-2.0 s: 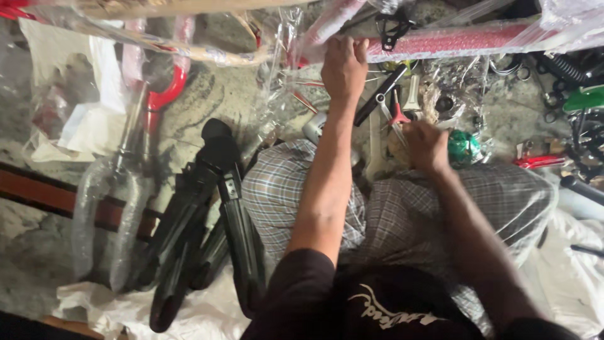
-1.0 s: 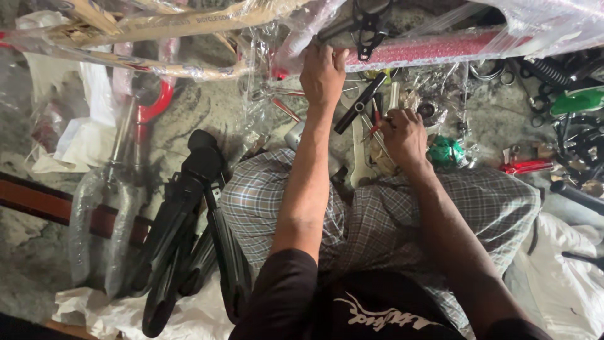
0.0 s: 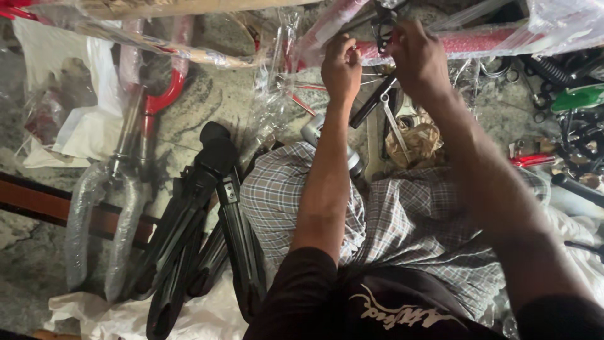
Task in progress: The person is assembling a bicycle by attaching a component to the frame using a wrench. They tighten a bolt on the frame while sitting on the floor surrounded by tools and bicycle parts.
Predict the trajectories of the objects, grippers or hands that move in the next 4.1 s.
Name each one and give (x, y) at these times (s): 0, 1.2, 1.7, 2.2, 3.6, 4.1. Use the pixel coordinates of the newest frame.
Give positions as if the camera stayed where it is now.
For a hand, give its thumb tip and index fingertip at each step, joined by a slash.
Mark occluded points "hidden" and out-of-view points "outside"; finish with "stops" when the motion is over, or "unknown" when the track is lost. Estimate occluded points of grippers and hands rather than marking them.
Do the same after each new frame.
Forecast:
right hand: (397, 41)/(398, 39) (373, 42)/(344, 51) (364, 47)/(350, 32) (355, 50)/(353, 48) (355, 53)/(348, 38) (353, 50)/(346, 45)

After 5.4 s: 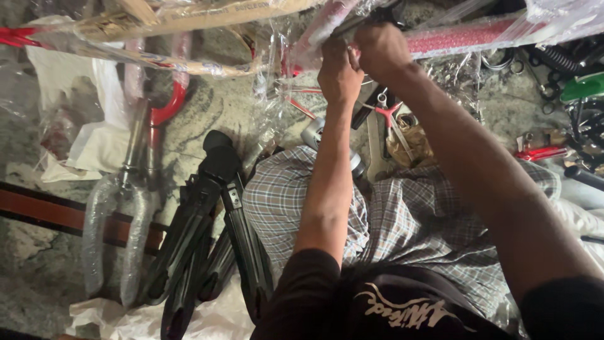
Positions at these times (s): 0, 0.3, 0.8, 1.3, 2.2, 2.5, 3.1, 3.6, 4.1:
black bottle cage: (381, 18) (384, 20) (385, 18) (385, 16) (385, 17) (386, 17) (365, 25) (358, 31) (344, 34)
left hand: (352, 49)/(343, 39) (358, 56)/(337, 36) (357, 55)/(333, 33) (345, 55)/(331, 37) (340, 54)/(333, 41) (339, 57)/(331, 43) (348, 54)/(344, 44) (352, 63)/(350, 53) (341, 55)/(337, 49)
right hand: (359, 51)/(358, 45) (347, 48)/(352, 49) (356, 62)/(348, 48) (350, 58)/(347, 50) (347, 66)/(352, 53) (354, 66)/(357, 53) (374, 22)/(375, 21) (384, 24)/(392, 17) (350, 37)/(357, 30)

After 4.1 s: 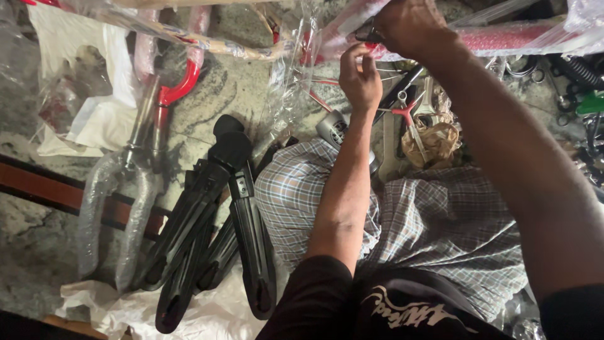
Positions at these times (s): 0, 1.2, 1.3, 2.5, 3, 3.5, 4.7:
black bottle cage: (371, 31) (388, 36) (381, 41) (399, 21) (406, 24) hidden hidden
left hand: (367, 52)/(364, 45) (359, 44)/(358, 43) (358, 42)/(357, 42) (362, 47)/(360, 47) stops
right hand: (376, 35)/(384, 28) (405, 29)/(397, 28) (391, 33)/(388, 33) (363, 52)/(376, 41) (362, 54)/(378, 38) (372, 53)/(380, 38) (362, 49)/(376, 35)

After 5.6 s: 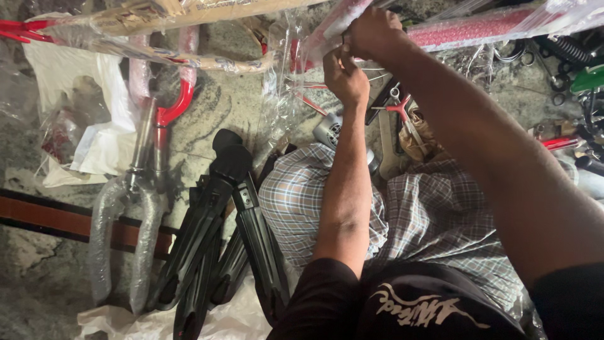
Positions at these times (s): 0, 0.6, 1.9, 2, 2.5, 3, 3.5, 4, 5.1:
black bottle cage: hidden hidden (370, 36) (385, 13) (385, 13) (385, 13) (385, 13) (385, 13) (387, 49)
left hand: (346, 49)/(347, 48) (347, 48)/(346, 50) (349, 44)/(348, 48) (351, 42)/(348, 44) (367, 32)/(359, 36) (486, 47)/(481, 42) (450, 101)/(448, 98) (412, 87)/(411, 83) (389, 61)/(385, 58)
right hand: (354, 53)/(365, 39) (356, 53)/(365, 40) (398, 48)/(401, 53) (419, 94)/(419, 97) (479, 79)/(475, 80) (524, 45)/(525, 47) (442, 80)/(440, 68) (433, 120)/(434, 98) (445, 30)/(441, 26)

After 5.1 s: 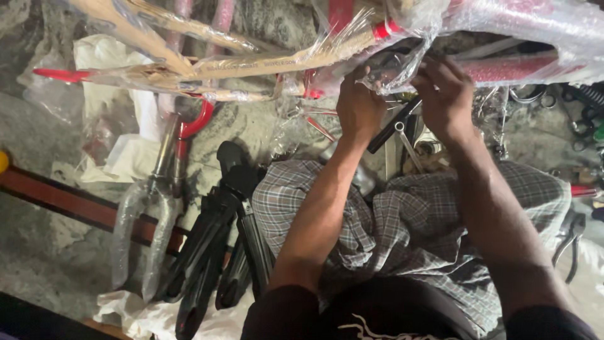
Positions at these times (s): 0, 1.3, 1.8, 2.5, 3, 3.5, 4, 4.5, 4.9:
red Y-shaped hex wrench: hidden (431, 99) (454, 101) (398, 87) (399, 90) hidden hidden hidden hidden
left hand: (372, 90)/(369, 87) (392, 95)/(375, 96) (383, 93)/(381, 73) (379, 92)/(368, 63) (379, 93)/(374, 75) (379, 92)/(373, 62) (380, 90)/(375, 73) (379, 91)/(375, 66) (379, 92)/(372, 65)
right hand: (415, 73)/(411, 68) (436, 104)/(440, 95) (469, 105)/(472, 102) (400, 65)/(393, 56) (387, 72)/(382, 57) (372, 85)/(379, 61) (375, 77)/(374, 51) (373, 75)/(366, 50) (363, 67)/(360, 42)

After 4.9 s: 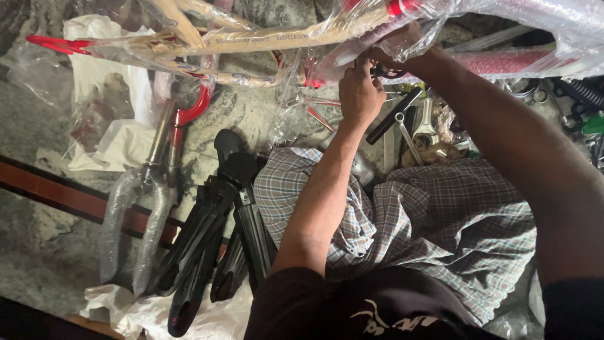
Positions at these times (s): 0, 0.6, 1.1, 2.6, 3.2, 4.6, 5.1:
left hand: (376, 81)/(368, 54) (377, 78)/(370, 56) (377, 78)/(368, 59) (374, 83)/(370, 53) (374, 82)/(368, 55) (374, 83)/(366, 61) (374, 84)/(369, 70)
right hand: (360, 55)/(357, 30) (372, 63)/(366, 44) (368, 60)/(365, 40) (380, 54)/(383, 52) (381, 61)/(369, 43) (370, 57)/(370, 51) (362, 52)/(357, 43)

